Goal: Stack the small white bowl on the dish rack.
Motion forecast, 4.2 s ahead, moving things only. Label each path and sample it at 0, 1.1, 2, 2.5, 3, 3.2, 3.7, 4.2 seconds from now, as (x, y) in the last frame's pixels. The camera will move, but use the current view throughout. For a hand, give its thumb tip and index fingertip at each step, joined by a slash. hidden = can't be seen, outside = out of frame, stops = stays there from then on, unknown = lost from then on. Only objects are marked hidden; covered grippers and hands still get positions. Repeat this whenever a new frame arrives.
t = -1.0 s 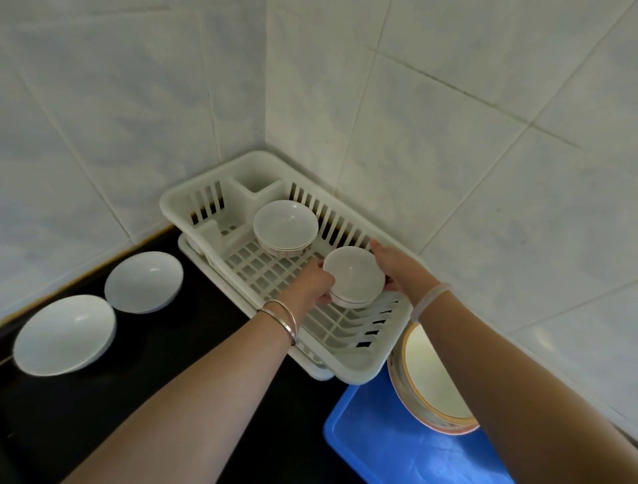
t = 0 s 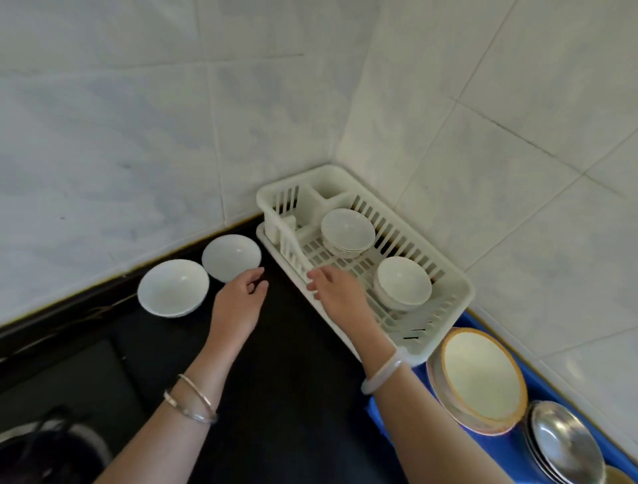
shallow white bowl: (231, 257) (219, 244) (172, 282) (188, 273) (321, 232) (347, 244) (351, 270) (346, 272)
shallow white bowl: (173, 287) (175, 288) (179, 291) (190, 278) (322, 237) (346, 249) (349, 274) (345, 277)
left hand: (264, 279)/(260, 263) (165, 314)/(145, 299) (147, 300)/(140, 291) (156, 285)/(156, 273) (290, 231)/(292, 219) (320, 241)/(324, 230) (326, 261)/(337, 255) (332, 258)/(333, 255)
right hand: (315, 268)/(306, 277) (240, 258)/(238, 254) (198, 278)/(203, 277) (213, 287)/(211, 264) (338, 258)/(344, 236) (360, 269)/(369, 255) (355, 294)/(361, 294) (361, 286)/(360, 285)

